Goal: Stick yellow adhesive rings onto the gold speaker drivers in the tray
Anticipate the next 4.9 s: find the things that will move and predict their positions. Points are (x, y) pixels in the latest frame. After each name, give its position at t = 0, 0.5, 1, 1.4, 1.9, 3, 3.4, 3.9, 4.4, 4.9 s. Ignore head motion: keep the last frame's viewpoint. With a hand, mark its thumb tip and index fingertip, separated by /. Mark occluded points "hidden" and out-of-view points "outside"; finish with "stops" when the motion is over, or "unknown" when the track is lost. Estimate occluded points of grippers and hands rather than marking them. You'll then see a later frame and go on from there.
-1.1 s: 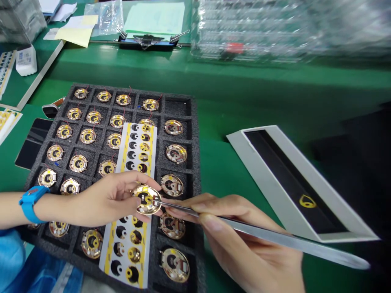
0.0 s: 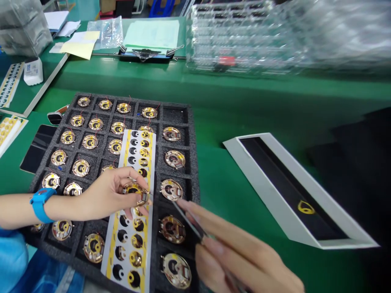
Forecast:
metal tweezers: (208, 242) (256, 174) (251, 172) (243, 165) (242, 163) (191, 251) (185, 242) (259, 275) (299, 265) (202, 209)
gold speaker driver: (135, 194) (132, 181) (132, 181) (169, 103) (172, 114) stops
gold speaker driver: (172, 134) (172, 134) (172, 134) (172, 134) (176, 126) (170, 210) (171, 214) (170, 206) (160, 200) (103, 119)
left hand: (148, 201)/(144, 191) (136, 184)/(143, 176) (137, 182)/(142, 173) (189, 94)/(182, 93) (174, 119)/(168, 113) (160, 229)/(190, 198) (161, 231)/(191, 205) (165, 220)/(181, 195) (156, 204)/(181, 190) (104, 128)/(113, 102)
right hand: (185, 242)/(190, 238) (226, 159)/(227, 162) (224, 155)/(217, 159) (229, 153)/(214, 155) (228, 150)/(213, 151) (207, 276)/(186, 255) (210, 281)/(186, 257) (202, 229)/(214, 228) (225, 218)/(234, 216) (170, 213)/(138, 208)

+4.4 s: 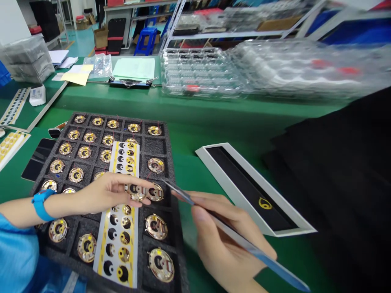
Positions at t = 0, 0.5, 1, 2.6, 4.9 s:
metal tweezers: (229, 232) (174, 202) (146, 187) (153, 123) (134, 256)
gold speaker driver: (137, 192) (96, 133) (75, 133) (92, 161) (111, 200)
white sheet of yellow adhesive rings: (121, 208) (121, 208) (122, 200) (118, 187) (118, 187)
left hand: (138, 199)/(156, 186) (98, 140)/(105, 120) (91, 135)/(98, 111) (99, 163)/(111, 146) (113, 217)/(126, 201)
right hand: (188, 207)/(188, 201) (150, 207)/(125, 204) (123, 213)/(107, 207) (144, 133)/(145, 141) (145, 262)/(129, 255)

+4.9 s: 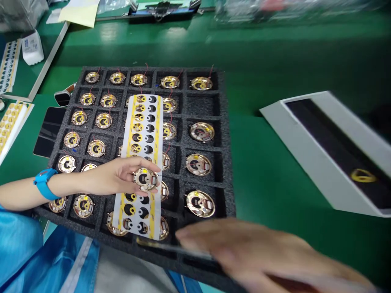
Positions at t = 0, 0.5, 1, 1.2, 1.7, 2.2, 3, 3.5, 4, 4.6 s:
metal tweezers: (205, 256) (250, 189) (245, 189) (242, 189) (246, 191) (252, 193) (268, 207) (180, 241) (268, 243) (286, 239)
gold speaker driver: (145, 178) (153, 186) (152, 191) (152, 192) (151, 191) (151, 189) (150, 188) (143, 184) (142, 189) (142, 182)
left hand: (147, 196)/(163, 177) (148, 202)/(175, 181) (147, 210)/(176, 190) (152, 214)/(177, 190) (149, 209)/(175, 191) (151, 211)/(175, 190) (149, 209)/(172, 188) (154, 196)/(159, 187) (154, 186)/(159, 187) (141, 188)/(159, 181)
right hand: (217, 260)/(209, 263) (215, 185)/(207, 187) (203, 187)/(195, 189) (200, 188)/(192, 188) (194, 188)/(186, 190) (194, 188)/(184, 192) (189, 193)/(180, 195) (186, 239)/(173, 216) (215, 208)/(247, 206) (209, 198)/(237, 192)

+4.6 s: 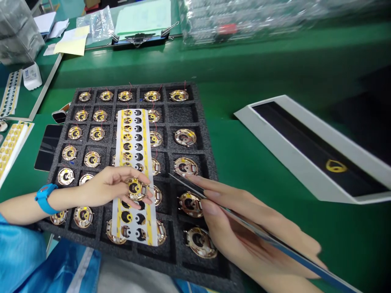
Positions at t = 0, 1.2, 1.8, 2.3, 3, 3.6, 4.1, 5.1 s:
metal tweezers: (254, 230) (264, 231) (278, 141) (286, 147) (288, 152) (289, 149) (243, 156) (235, 241)
gold speaker driver: (136, 189) (132, 193) (130, 142) (181, 104) (181, 112) stops
gold speaker driver: (185, 138) (185, 138) (185, 138) (185, 138) (187, 131) (187, 134) (139, 158) (142, 189)
left hand: (135, 194)/(150, 187) (131, 200)/(147, 193) (136, 142)/(143, 137) (186, 101)/(191, 95) (182, 141)/(176, 124) (181, 131)/(180, 129) (144, 162)/(143, 146) (145, 209)/(154, 180)
right hand: (195, 200)/(206, 191) (190, 196)/(191, 188) (256, 138)/(242, 148) (276, 136)/(254, 150) (258, 139)/(259, 160) (291, 139)/(244, 149) (226, 153)/(212, 154) (169, 207)/(164, 203)

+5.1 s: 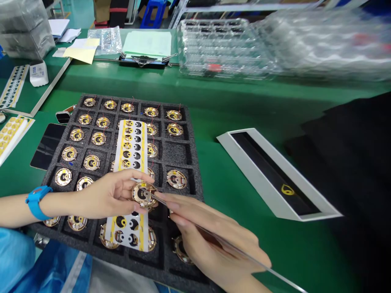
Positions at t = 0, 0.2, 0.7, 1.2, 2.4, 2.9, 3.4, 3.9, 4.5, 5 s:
metal tweezers: (226, 244) (249, 222) (175, 192) (180, 227) (195, 185) (206, 190) (209, 192) (220, 197) (222, 205) (174, 223)
gold speaker driver: (144, 194) (141, 192) (126, 168) (135, 194) (146, 197) (148, 198) (148, 198) (148, 197) (145, 198) (140, 195)
left hand: (143, 213)/(154, 186) (143, 203)/(149, 183) (125, 173)/(135, 165) (135, 205)/(150, 200) (139, 213)/(159, 193) (142, 216)/(162, 196) (142, 214)/(161, 196) (143, 213)/(160, 196) (143, 207)/(154, 196) (147, 208)/(148, 193)
right hand: (166, 213)/(167, 208) (187, 195)/(185, 191) (151, 190)/(148, 190) (149, 226)/(142, 219) (180, 184)/(175, 188) (187, 189)/(177, 193) (187, 192)/(179, 194) (184, 195)/(177, 197) (174, 198)/(169, 198) (162, 232)/(154, 219)

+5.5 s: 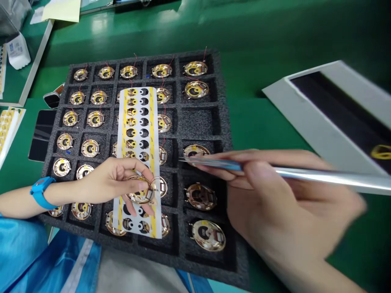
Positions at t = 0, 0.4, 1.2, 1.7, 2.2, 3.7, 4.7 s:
metal tweezers: (284, 172) (263, 155) (390, 112) outside (303, 174) (199, 203) (200, 208)
gold speaker driver: (141, 190) (140, 179) (131, 145) (200, 114) (197, 120) stops
left hand: (157, 190)/(152, 185) (142, 189)/(156, 177) (133, 151)/(146, 140) (192, 117)/(212, 101) (180, 161)/(188, 144) (127, 203)/(152, 174) (128, 213)/(152, 176)
right hand: (243, 154)/(230, 156) (230, 148)/(218, 153) (323, 101)/(310, 115) (340, 94)/(317, 108) (232, 164)/(227, 158) (160, 198)/(149, 197) (162, 203)/(150, 203)

